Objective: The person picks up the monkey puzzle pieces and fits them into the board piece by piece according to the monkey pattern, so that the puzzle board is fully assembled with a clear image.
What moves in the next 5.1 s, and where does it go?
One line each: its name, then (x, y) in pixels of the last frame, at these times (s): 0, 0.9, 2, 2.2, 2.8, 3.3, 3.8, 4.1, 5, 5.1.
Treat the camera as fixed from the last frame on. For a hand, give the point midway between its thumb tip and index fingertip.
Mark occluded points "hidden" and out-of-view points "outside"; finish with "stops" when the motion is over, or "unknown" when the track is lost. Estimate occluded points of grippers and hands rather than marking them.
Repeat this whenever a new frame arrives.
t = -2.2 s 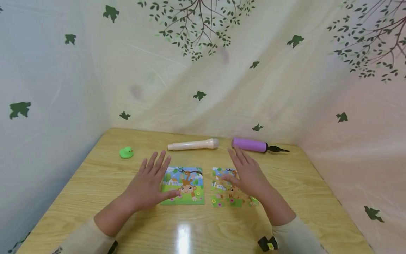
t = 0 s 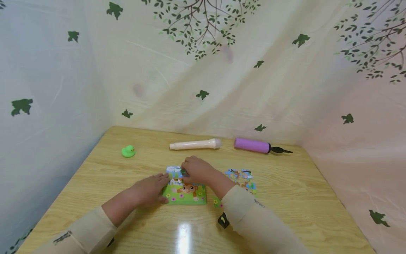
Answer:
puzzle piece with monkey tail: (233, 174) (233, 174) (233, 174) (233, 174) (231, 172) (222, 167) (189, 170) (185, 171) stops
right hand: (183, 174) (176, 174) (222, 164) (233, 167) (236, 172) (225, 168) (195, 171) (190, 174) stops

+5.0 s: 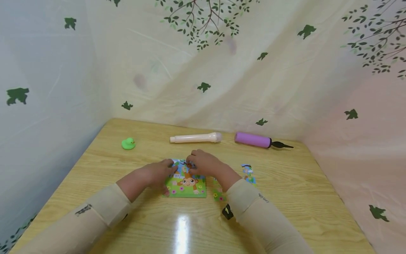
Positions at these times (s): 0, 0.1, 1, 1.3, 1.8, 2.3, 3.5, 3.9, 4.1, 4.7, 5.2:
puzzle piece with dark branch: (247, 169) (247, 169) (247, 169) (247, 169) (247, 169) (247, 168) (234, 159) (211, 159) (201, 162) (197, 165) (196, 165)
right hand: (189, 168) (189, 168) (189, 169) (194, 162) (233, 153) (244, 166) (231, 159) (208, 160) (199, 162) (194, 166) (195, 168)

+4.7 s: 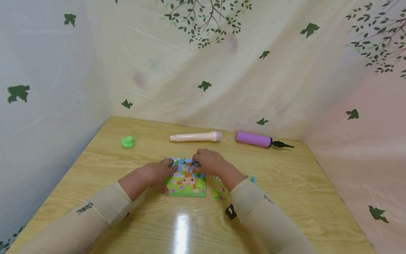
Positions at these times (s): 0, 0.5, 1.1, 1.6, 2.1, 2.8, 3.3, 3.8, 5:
puzzle piece with white house: (218, 179) (218, 179) (218, 179) (218, 179) (218, 179) (218, 179) (218, 179) (221, 179) (177, 174)
right hand: (195, 165) (195, 167) (195, 166) (194, 166) (194, 166) (193, 167) (204, 165) (223, 182) (184, 177)

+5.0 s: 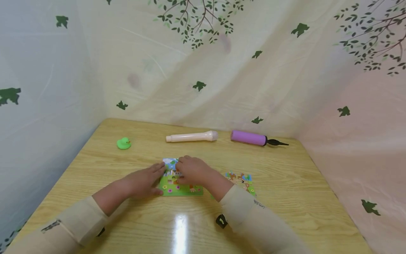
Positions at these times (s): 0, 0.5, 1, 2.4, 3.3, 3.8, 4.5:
puzzle piece with monkey face: (233, 177) (233, 177) (233, 177) (231, 177) (227, 172) (206, 170) (184, 175)
right hand: (180, 177) (175, 176) (174, 176) (231, 173) (230, 173) (209, 170) (187, 176)

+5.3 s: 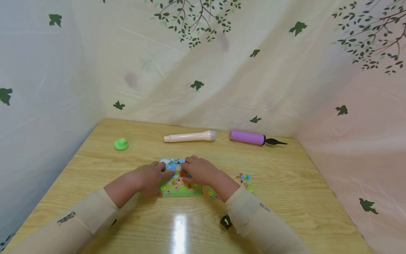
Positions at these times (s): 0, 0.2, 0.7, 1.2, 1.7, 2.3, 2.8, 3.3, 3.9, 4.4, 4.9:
puzzle piece with monkey ear and tree: (245, 178) (245, 178) (245, 178) (245, 178) (245, 179) (244, 177) (245, 179) (245, 178) (236, 172) (204, 170) (192, 174)
right hand: (184, 177) (184, 176) (188, 172) (224, 161) (243, 173) (246, 178) (249, 177) (248, 178) (242, 174) (210, 170) (196, 176)

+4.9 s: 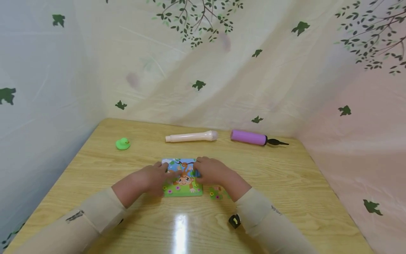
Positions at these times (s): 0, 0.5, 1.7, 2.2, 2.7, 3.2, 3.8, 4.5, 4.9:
green puzzle piece with flowers: (216, 193) (216, 193) (216, 193) (216, 193) (216, 193) (216, 193) (210, 187) (175, 187) (168, 187)
right hand: (197, 176) (197, 176) (197, 176) (197, 176) (201, 175) (219, 194) (215, 190) (180, 187) (174, 188)

